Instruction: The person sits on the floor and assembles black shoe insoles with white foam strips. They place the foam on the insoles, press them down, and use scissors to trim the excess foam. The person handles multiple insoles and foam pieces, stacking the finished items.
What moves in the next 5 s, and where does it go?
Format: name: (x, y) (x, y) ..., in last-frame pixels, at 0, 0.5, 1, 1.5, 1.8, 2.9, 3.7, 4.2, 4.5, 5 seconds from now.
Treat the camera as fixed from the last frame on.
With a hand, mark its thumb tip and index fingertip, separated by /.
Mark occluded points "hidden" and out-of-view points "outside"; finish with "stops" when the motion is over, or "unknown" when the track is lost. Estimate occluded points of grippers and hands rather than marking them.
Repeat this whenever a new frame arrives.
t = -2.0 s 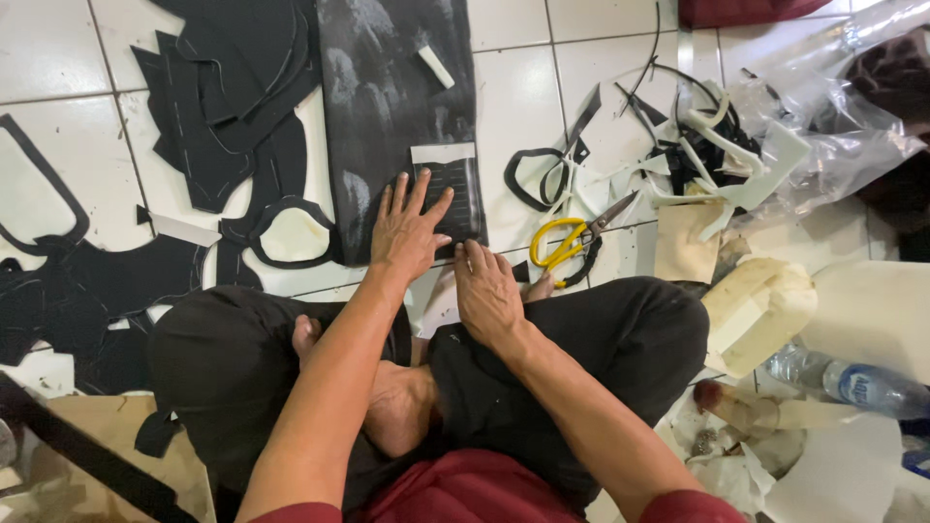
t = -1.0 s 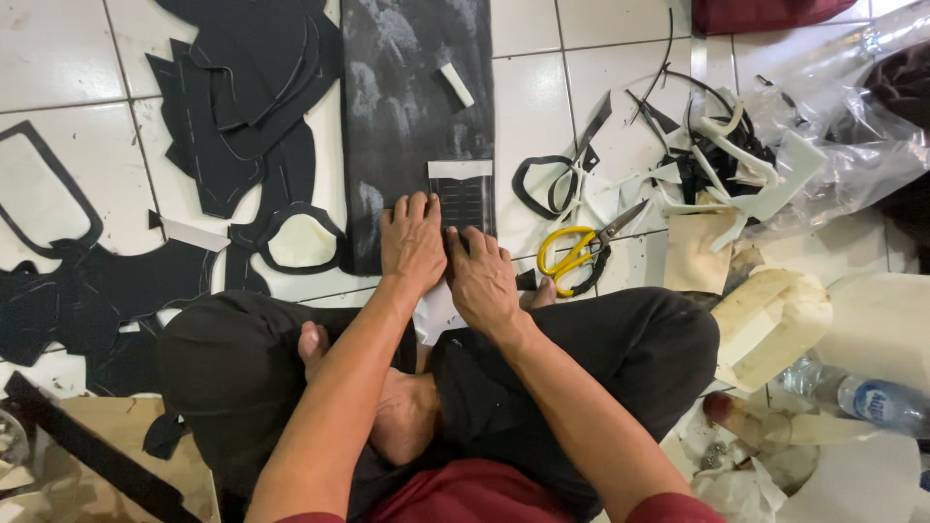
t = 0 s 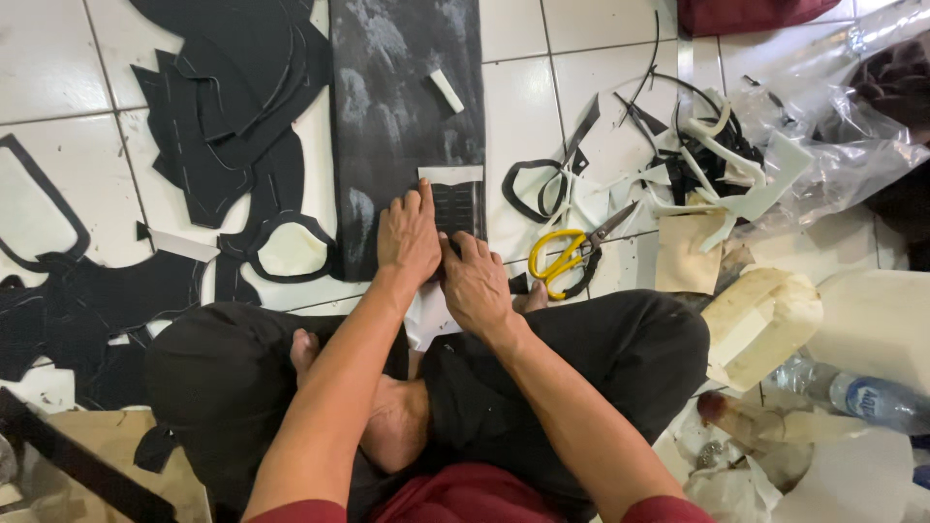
folded black fabric sheet: (407, 123) (407, 123) (413, 125) (411, 122) (417, 120) (435, 114) (444, 137) stops
black stitched insole with white strip: (452, 208) (452, 208) (452, 209) (453, 209) (453, 203) (456, 200) (440, 224) (439, 219) (438, 224) (446, 232)
left hand: (441, 235)/(422, 181) (425, 246)/(428, 208) (427, 266)/(426, 230) (429, 301)/(423, 257) (419, 287)/(426, 242) (430, 249)/(423, 210) (434, 250)/(418, 206) (439, 249)/(428, 196) stops
right hand: (443, 279)/(442, 238) (447, 275)/(441, 237) (452, 274)/(440, 236) (457, 273)/(439, 234) (467, 254)/(455, 235) (451, 254)/(462, 237) (459, 234)/(461, 214) (444, 227)/(447, 198) (440, 213)/(439, 188) (480, 256)/(479, 233)

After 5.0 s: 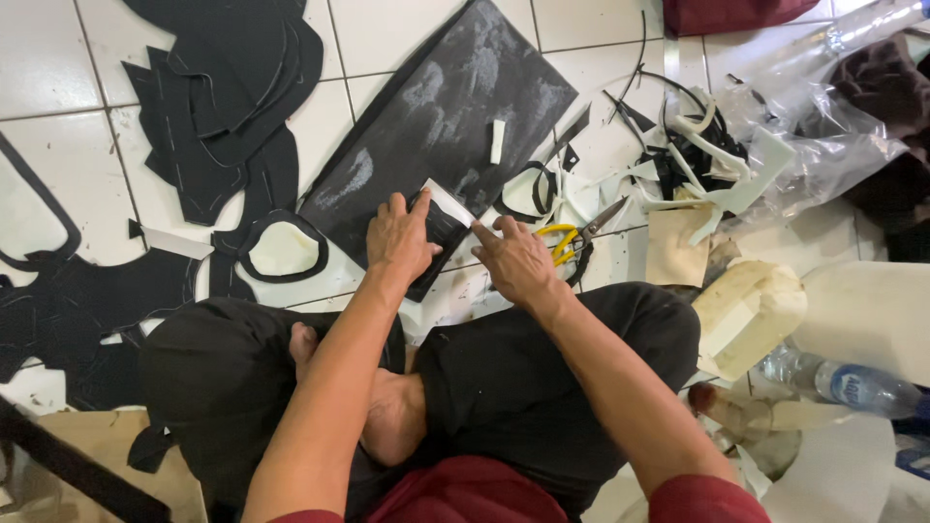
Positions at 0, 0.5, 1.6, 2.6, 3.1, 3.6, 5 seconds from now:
folded black fabric sheet: (439, 134) (436, 136) (420, 133) (423, 135) (421, 132) (424, 135) (414, 123)
black stitched insole with white strip: (442, 228) (439, 226) (448, 223) (446, 218) (440, 220) (440, 222) (442, 207)
left hand: (438, 250)/(425, 193) (433, 247)/(423, 193) (453, 243)/(423, 186) (423, 200)/(405, 196) (423, 197)/(410, 205) (424, 203)/(413, 215) (366, 242)/(353, 221)
right hand: (475, 251)/(474, 229) (465, 240)/(461, 219) (467, 294)/(457, 259) (444, 248)/(457, 233) (436, 228)/(446, 188) (435, 229)/(446, 189) (442, 259)/(453, 221)

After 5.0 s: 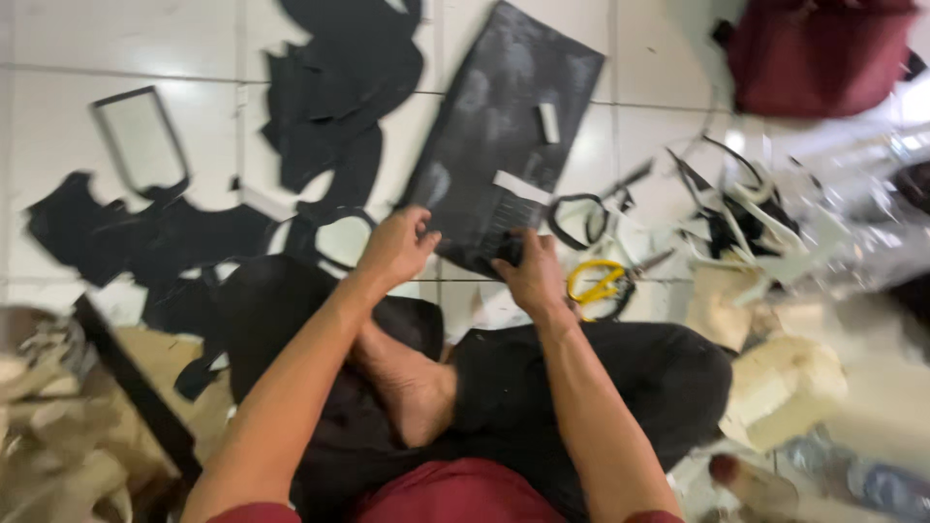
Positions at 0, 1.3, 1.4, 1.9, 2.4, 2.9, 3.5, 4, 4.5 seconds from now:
folded black fabric sheet: (500, 142) (500, 131) (498, 129) (505, 127) stops
black stitched insole with white strip: (510, 218) (512, 205) (511, 204) (513, 209) (531, 191) stops
black stitched insole with white strip: (142, 142) (145, 149) (117, 139) (428, 152) (486, 244) (463, 207) (475, 243) (462, 205) (467, 198)
left hand: (436, 235)/(427, 216) (167, 181)/(121, 181) (143, 161)/(104, 163) (414, 178)/(413, 178) (478, 264)/(454, 247) (452, 226)/(437, 214) (454, 233)/(465, 215) (456, 220)/(443, 214) (442, 210)/(436, 191)
right hand: (497, 266)/(514, 235) (498, 244)/(525, 227) (497, 243)/(523, 226) (513, 223)/(500, 227) (493, 231)/(498, 226) (484, 238)/(491, 211) (519, 210)/(519, 193) (488, 229)/(494, 221) (484, 235)/(487, 226)

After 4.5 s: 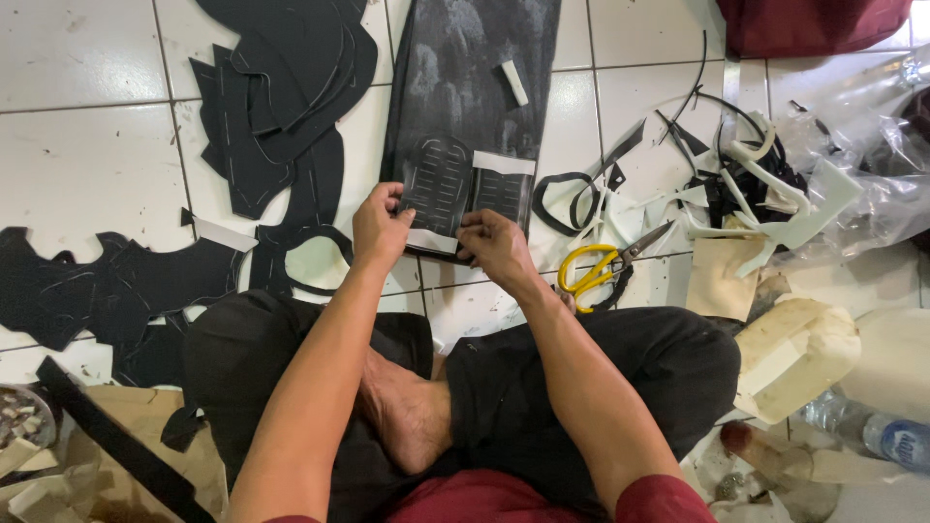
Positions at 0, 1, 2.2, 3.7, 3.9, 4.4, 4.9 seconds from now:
folded black fabric sheet: (472, 109) (472, 109) (472, 109) (482, 130) (499, 148) (481, 142) (489, 127)
black stitched insole with white strip: (498, 193) (498, 193) (498, 193) (486, 228) (472, 229) (446, 221) (441, 195)
black stitched insole with white strip: (437, 195) (437, 192) (455, 173) (423, 184) (421, 169) (398, 162) (402, 134)
yellow-handled scissors: (615, 261) (615, 261) (615, 261) (608, 262) (609, 260) (634, 256) (585, 247)
left hand: (412, 211)/(402, 191) (409, 214)/(400, 192) (451, 146)/(440, 113) (473, 261)/(439, 202) (442, 255)/(435, 190) (422, 251)/(369, 218) (414, 219)/(390, 206)
right hand: (459, 237)/(462, 226) (461, 235)/(461, 224) (491, 211)/(481, 215) (568, 279)/(600, 277) (561, 288)/(593, 278) (616, 262)/(617, 261) (556, 244)/(567, 253)

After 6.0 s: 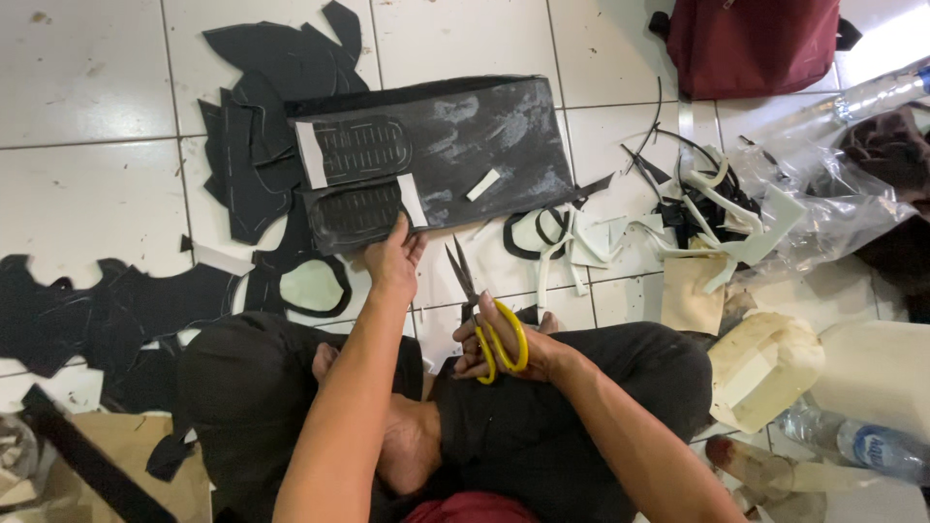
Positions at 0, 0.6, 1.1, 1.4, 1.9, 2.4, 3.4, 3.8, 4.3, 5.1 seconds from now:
folded black fabric sheet: (436, 160) (441, 164) (447, 166) (449, 168) (453, 164) (451, 160) (499, 147) (509, 138) stops
black stitched insole with white strip: (369, 212) (373, 215) (374, 219) (377, 220) (380, 215) (380, 214) (382, 217) (360, 224) (386, 218) (424, 208)
black stitched insole with white strip: (356, 151) (359, 157) (363, 160) (367, 160) (373, 155) (372, 152) (380, 154) (376, 169) (363, 186) (357, 210)
yellow-handled scissors: (482, 312) (456, 281) (458, 282) (453, 257) (457, 238) (454, 221) (459, 168) (476, 129) (571, 194) (443, 331)
left hand: (405, 209)/(401, 226) (414, 219)/(409, 227) (405, 218)/(403, 234) (410, 219)/(409, 238) (414, 210)/(409, 229) (414, 210)/(407, 224) (412, 221)/(409, 235) (390, 232)/(379, 238) (377, 230)/(361, 219) (366, 234)/(347, 222)
right hand: (483, 294)/(453, 339) (445, 260)/(435, 297) (445, 262)/(435, 303) (442, 232)/(429, 273) (446, 213)/(425, 259) (439, 199)/(427, 246) (441, 139)/(440, 186) (465, 113)/(456, 155) (557, 213)/(577, 221) (446, 311)/(415, 362)

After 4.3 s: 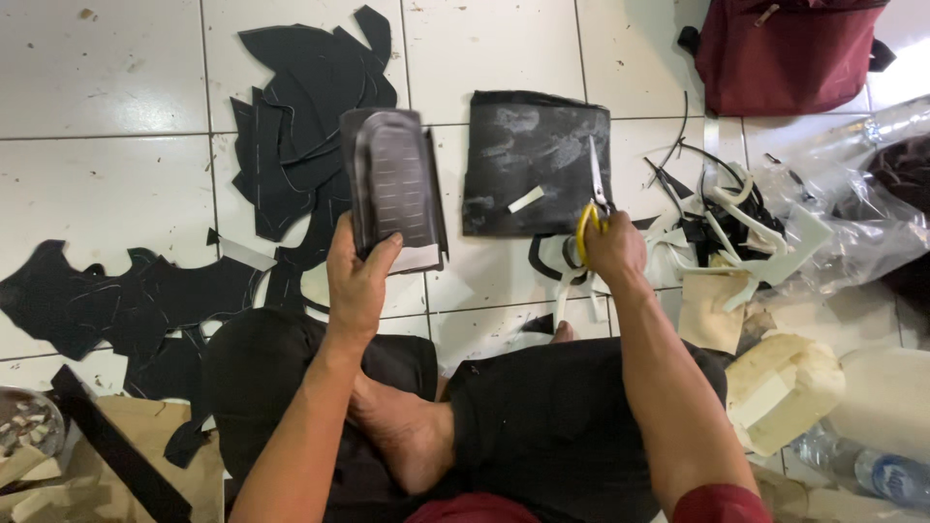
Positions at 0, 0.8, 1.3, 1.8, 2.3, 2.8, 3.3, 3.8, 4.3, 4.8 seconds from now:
black stitched insole with white strip: (410, 223) (446, 214) (458, 206) (459, 207) (459, 210) (460, 218) (467, 210) (466, 204) (456, 213) (456, 213)
black stitched insole with white strip: (397, 192) (382, 212) (391, 210) (393, 212) (393, 215) (391, 218) (396, 218) (389, 215) (335, 210) (360, 215)
yellow-handled scissors: (594, 206) (463, 335) (454, 306) (450, 306) (456, 305) (449, 281) (446, 253) (433, 219) (536, 203) (610, 222)
left hand: (408, 235)/(393, 224) (390, 237)/(372, 225) (399, 235)/(379, 225) (400, 236)/(380, 225) (400, 238)/(380, 226) (402, 234)/(381, 225) (402, 234)/(384, 211) (391, 229)/(376, 209) (347, 225)/(328, 214) (371, 229)/(354, 218)
right hand: (579, 224)/(598, 233) (467, 317)/(434, 366) (451, 292)/(431, 324) (443, 289)/(429, 324) (448, 285)/(439, 327) (437, 262)/(431, 303) (432, 228)/(417, 270) (420, 193)/(421, 245) (527, 237)/(543, 222) (490, 233)/(519, 221)

